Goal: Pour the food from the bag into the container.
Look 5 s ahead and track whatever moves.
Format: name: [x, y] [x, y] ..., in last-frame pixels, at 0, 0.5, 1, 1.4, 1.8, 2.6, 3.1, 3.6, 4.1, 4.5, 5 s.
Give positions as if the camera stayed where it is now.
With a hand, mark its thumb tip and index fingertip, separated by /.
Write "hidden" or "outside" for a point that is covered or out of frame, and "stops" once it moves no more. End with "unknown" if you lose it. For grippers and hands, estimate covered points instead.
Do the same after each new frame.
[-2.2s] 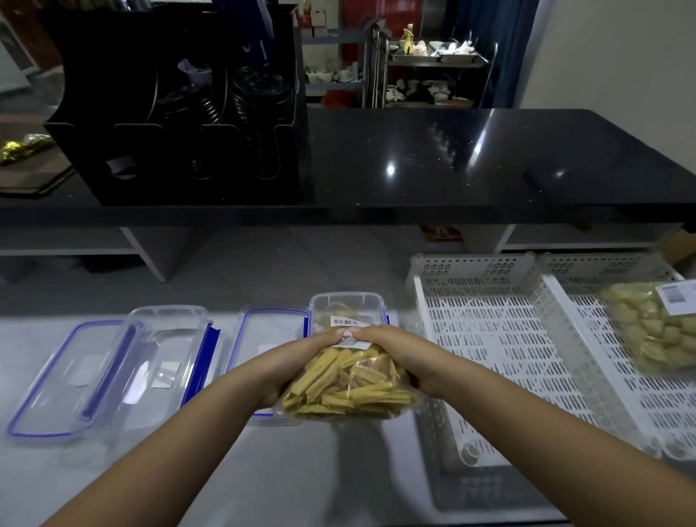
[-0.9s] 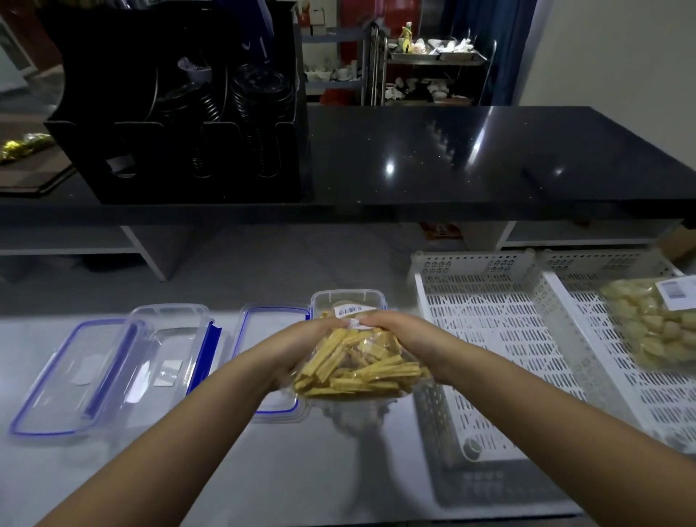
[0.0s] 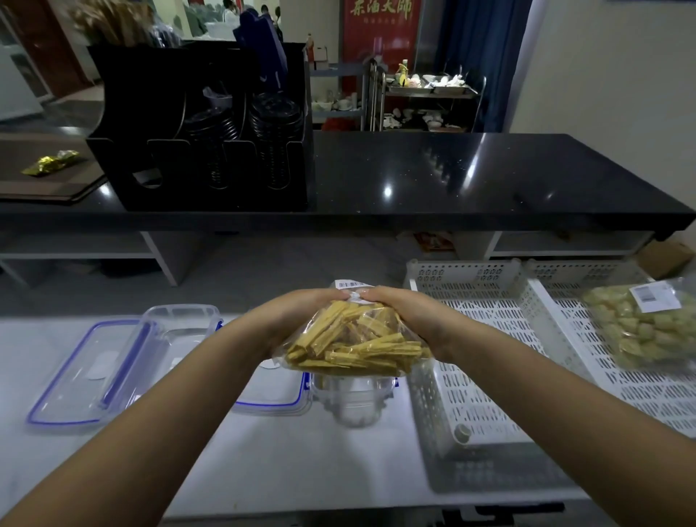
clear plastic bag with two barcode labels: [355, 334] [358, 381] [372, 396] [389, 411] [407, 417] [443, 410] [428, 370] [413, 302] [393, 312] [398, 288] [411, 298]
yellow dried tofu sticks: [355, 341] [358, 395] [371, 418] [395, 438] [416, 452] [453, 446] [440, 420] [413, 354] [392, 361] [410, 323] [440, 330]
left hand: [350, 297]/[357, 316] [357, 357]/[356, 364] [371, 364]/[367, 355] [385, 380]/[371, 354] [403, 387]/[394, 357] [434, 384]/[421, 344] [431, 358]/[399, 314] [425, 327]/[398, 295] [388, 321]/[378, 299] [398, 296]/[380, 278] [375, 302]/[375, 290]
right hand: [362, 292]/[352, 312] [361, 354]/[367, 352] [367, 371]/[365, 358] [388, 394]/[379, 365] [410, 402]/[402, 372] [444, 396]/[431, 362] [438, 373]/[429, 338] [426, 333]/[429, 258] [412, 353]/[408, 288] [440, 317]/[416, 317] [453, 287]/[426, 301]

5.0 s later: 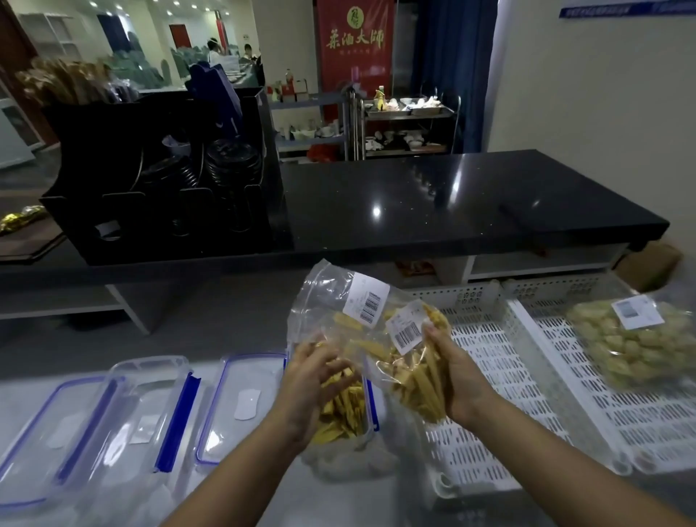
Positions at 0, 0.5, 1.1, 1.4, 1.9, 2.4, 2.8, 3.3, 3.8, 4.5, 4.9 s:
clear plastic bag with two barcode labels: [378, 339] [393, 349] [394, 366] [396, 357] [389, 359] [387, 372] [385, 374] [391, 358] [420, 335] [409, 345] [403, 342]
yellow dried tofu sticks: [411, 372] [430, 368] [433, 377] [433, 368] [429, 369] [420, 379] [421, 379] [425, 359] [459, 344] [446, 352] [446, 348]
left hand: [339, 347]/[341, 333] [321, 335]/[334, 327] [397, 361]/[387, 363] [383, 325]/[394, 329] [377, 356]/[376, 336] [353, 401]/[357, 372] [343, 404]/[346, 373] [324, 397]/[333, 383] [330, 389]/[330, 378] [329, 356]/[338, 360] [319, 349]/[328, 353]
right hand: [420, 325]/[397, 339] [436, 313]/[405, 340] [423, 320]/[398, 347] [424, 316]/[399, 342] [422, 321]/[402, 344] [423, 330]/[408, 351] [419, 327]/[408, 349] [415, 309]/[410, 329] [441, 294]/[432, 313] [431, 302]/[420, 324] [428, 298]/[416, 318]

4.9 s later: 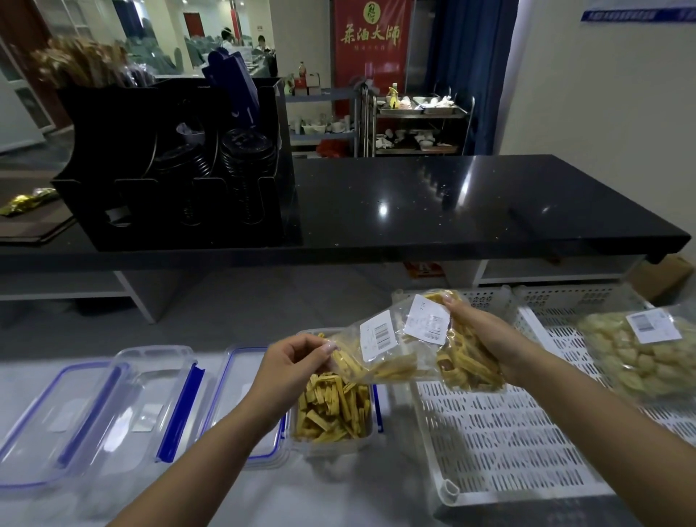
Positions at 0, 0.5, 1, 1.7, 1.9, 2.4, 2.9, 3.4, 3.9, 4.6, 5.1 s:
clear plastic bag with two barcode labels: [413, 344] [400, 342] [393, 330] [379, 323] [380, 321] [385, 339] [385, 340] [366, 334] [371, 340] [386, 343] [390, 367]
yellow dried tofu sticks: [457, 353] [449, 349] [442, 334] [428, 322] [431, 321] [431, 341] [431, 342] [412, 336] [421, 339] [436, 344] [440, 381]
left hand: [327, 347]/[336, 352] [313, 343]/[322, 345] [302, 344]/[311, 339] [293, 348]/[304, 343] [292, 344]/[303, 340] [287, 374]/[311, 367] [285, 369]/[309, 375] [286, 360]/[295, 356] [292, 352]/[300, 350] [303, 344]/[311, 343] [287, 372]/[299, 380]
right hand: [441, 301]/[427, 321] [430, 299]/[423, 321] [417, 277]/[413, 296] [392, 265]/[391, 280] [394, 264]/[394, 278] [401, 284]/[398, 300] [398, 286]/[396, 300] [372, 279]/[374, 290] [386, 283]/[385, 297] [411, 287]/[403, 302] [436, 329]/[423, 354]

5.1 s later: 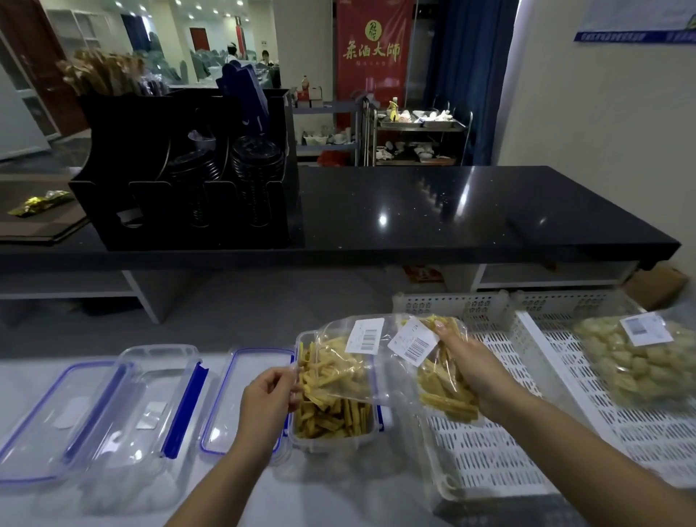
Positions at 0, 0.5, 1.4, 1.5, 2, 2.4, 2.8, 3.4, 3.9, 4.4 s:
clear plastic bag with two barcode labels: [391, 364] [384, 377] [371, 381] [370, 383] [379, 381] [376, 376] [369, 376] [356, 363] [345, 359] [344, 337]
yellow dried tofu sticks: [440, 378] [400, 393] [344, 397] [340, 400] [339, 397] [337, 394] [335, 385] [341, 397] [335, 397] [333, 395]
left hand: [291, 369]/[303, 377] [399, 380]/[429, 399] [389, 403]/[408, 402] [396, 406]/[409, 401] [412, 430]/[422, 419] [393, 429]/[399, 424] [368, 427]/[352, 391] [329, 364]/[331, 362] [327, 335]/[333, 323] [350, 340]/[350, 301]
right hand: [437, 327]/[424, 352] [423, 339]/[402, 349] [417, 335]/[401, 362] [412, 339]/[396, 366] [415, 416]/[413, 340] [413, 372]/[422, 337] [417, 368]/[395, 351] [397, 365]/[371, 326] [359, 367]/[353, 313] [360, 325]/[350, 328]

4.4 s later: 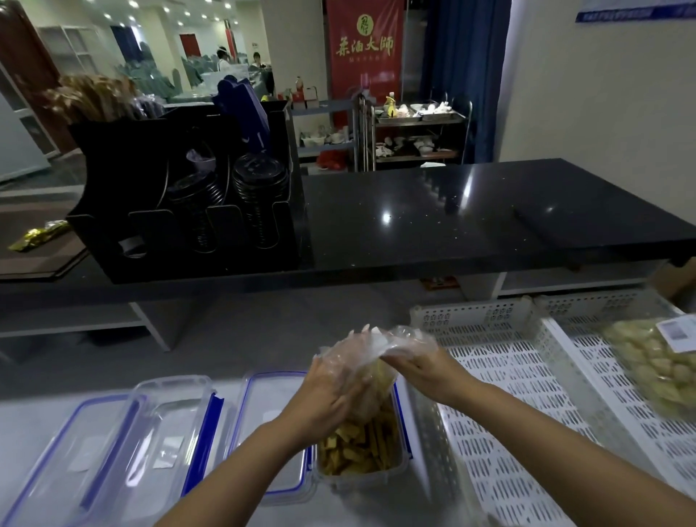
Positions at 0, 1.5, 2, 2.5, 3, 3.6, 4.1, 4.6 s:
clear plastic bag with two barcode labels: [367, 367] [352, 386] [354, 389] [345, 355] [337, 322] [346, 345] [372, 332] [381, 322]
yellow dried tofu sticks: [359, 429] [358, 427] [358, 423] [358, 421] [355, 414] stops
left hand: [374, 373]/[370, 327] [356, 391]/[358, 393] [346, 383]/[353, 387] [334, 336]/[351, 335] [321, 308]/[343, 314] [298, 323]/[314, 321] [325, 359]/[318, 294] [340, 335]/[340, 307]
right hand: [382, 352]/[372, 357] [372, 417]/[352, 393] [378, 412]/[360, 402] [379, 376]/[369, 347] [381, 337]/[372, 314] [408, 342]/[399, 333] [443, 339]/[435, 317] [446, 357]/[429, 335]

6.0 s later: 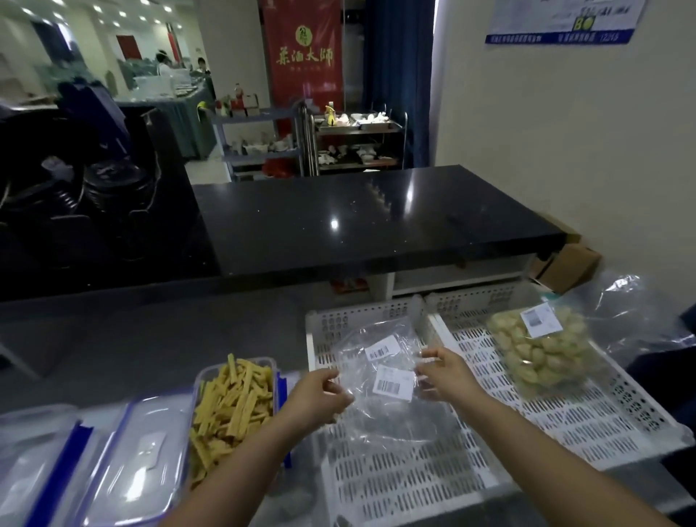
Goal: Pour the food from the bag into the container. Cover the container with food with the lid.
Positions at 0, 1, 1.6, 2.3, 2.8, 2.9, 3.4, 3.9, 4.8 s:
clear plastic container with blue clips: [236, 420] [236, 420] [232, 434] [229, 434] [233, 414] [233, 420] [237, 430] stops
clear lid with blue rim: [142, 456] [142, 456] [142, 456] [142, 456] [142, 456] [142, 456] [142, 456] [149, 459] [115, 401]
yellow dried tofu sticks: [233, 413] [233, 413] [230, 426] [227, 427] [232, 410] [233, 415] [237, 424] stops
left hand: [352, 397]/[336, 367] [201, 424]/[205, 408] [189, 443]/[203, 422] [183, 453]/[209, 411] [193, 443]/[202, 389] [195, 446]/[209, 392] [186, 442]/[206, 411] [125, 461]/[118, 430] [92, 387]/[101, 374]
right hand: [421, 372]/[417, 360] [287, 385]/[291, 357] [276, 443]/[250, 410] [273, 418]/[251, 410] [276, 406]/[270, 389] [276, 407]/[268, 393] [275, 401]/[270, 395] [266, 397]/[265, 386] [262, 361]/[264, 355]

